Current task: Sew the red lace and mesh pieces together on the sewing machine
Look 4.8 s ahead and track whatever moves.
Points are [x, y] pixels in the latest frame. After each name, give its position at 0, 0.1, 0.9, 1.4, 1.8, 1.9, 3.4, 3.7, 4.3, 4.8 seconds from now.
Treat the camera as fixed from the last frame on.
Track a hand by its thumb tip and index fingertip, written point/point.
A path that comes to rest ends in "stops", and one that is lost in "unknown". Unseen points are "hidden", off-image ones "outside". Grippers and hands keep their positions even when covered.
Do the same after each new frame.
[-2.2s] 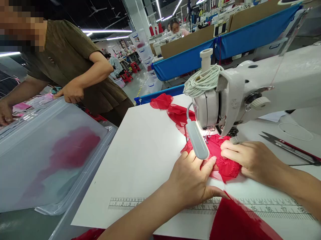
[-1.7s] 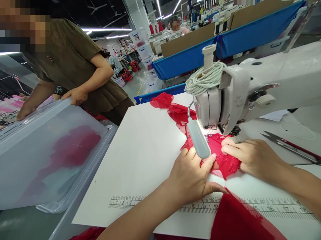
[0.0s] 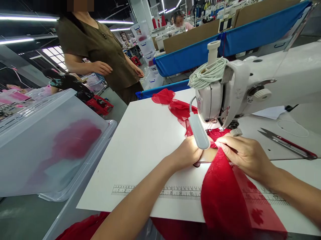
left hand: [205, 143]/[213, 145] [210, 147]/[213, 150] [211, 150]/[209, 155] [202, 153]/[207, 159] [235, 189]/[213, 159] [235, 191]/[214, 158] [199, 151]/[201, 157] [206, 149]/[206, 152] unknown
right hand: [221, 143]/[217, 147] [220, 143]/[219, 151] [217, 152]/[218, 154] [234, 148]/[224, 154] [234, 148]/[224, 154] [235, 148]/[224, 153] [228, 142]/[220, 141] [217, 148]/[213, 149] [218, 141]/[213, 145] [218, 145]/[216, 145]

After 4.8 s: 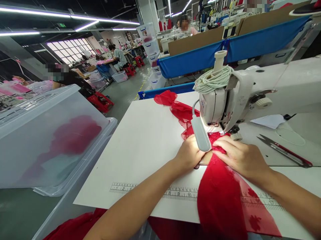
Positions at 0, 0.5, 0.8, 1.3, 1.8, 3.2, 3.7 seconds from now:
right hand: [218, 148]/[216, 148] [220, 146]/[215, 149] [223, 147]/[218, 145] [233, 146]/[227, 154] [235, 146]/[226, 152] [225, 150]/[214, 152] [227, 147]/[216, 153]

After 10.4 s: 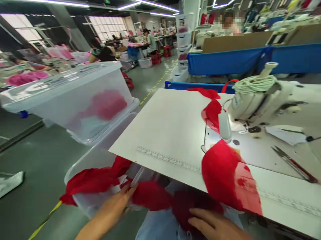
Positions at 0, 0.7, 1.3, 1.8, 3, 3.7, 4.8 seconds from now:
red lace and mesh piece: [228, 175] [236, 178] [235, 177] [230, 175] [229, 171] [231, 170] [232, 173]
chain of red fabric pieces: [145, 193] [136, 191] stops
left hand: [126, 208]/[138, 186] [224, 165]/[216, 166] [212, 166]/[211, 165] [219, 158]/[223, 153] [215, 146]/[217, 148] [217, 144]/[221, 143] [225, 154]/[225, 140]

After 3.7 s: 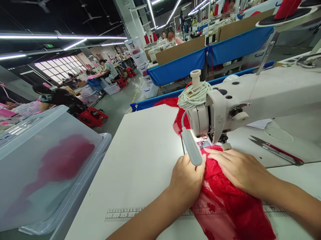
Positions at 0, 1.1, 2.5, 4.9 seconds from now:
left hand: [198, 165]/[203, 160] [212, 173]/[205, 153] [226, 195]/[208, 162] [201, 178]/[206, 177]
right hand: [222, 162]/[207, 156] [223, 160]/[207, 154] [228, 162]/[212, 163] [223, 177]/[230, 184]

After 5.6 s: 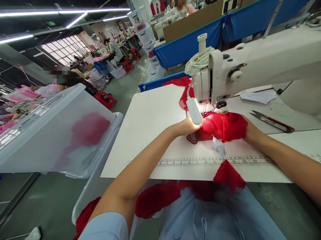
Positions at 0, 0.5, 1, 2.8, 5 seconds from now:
red lace and mesh piece: [221, 127] [222, 127] [224, 126] [219, 143] [217, 140]

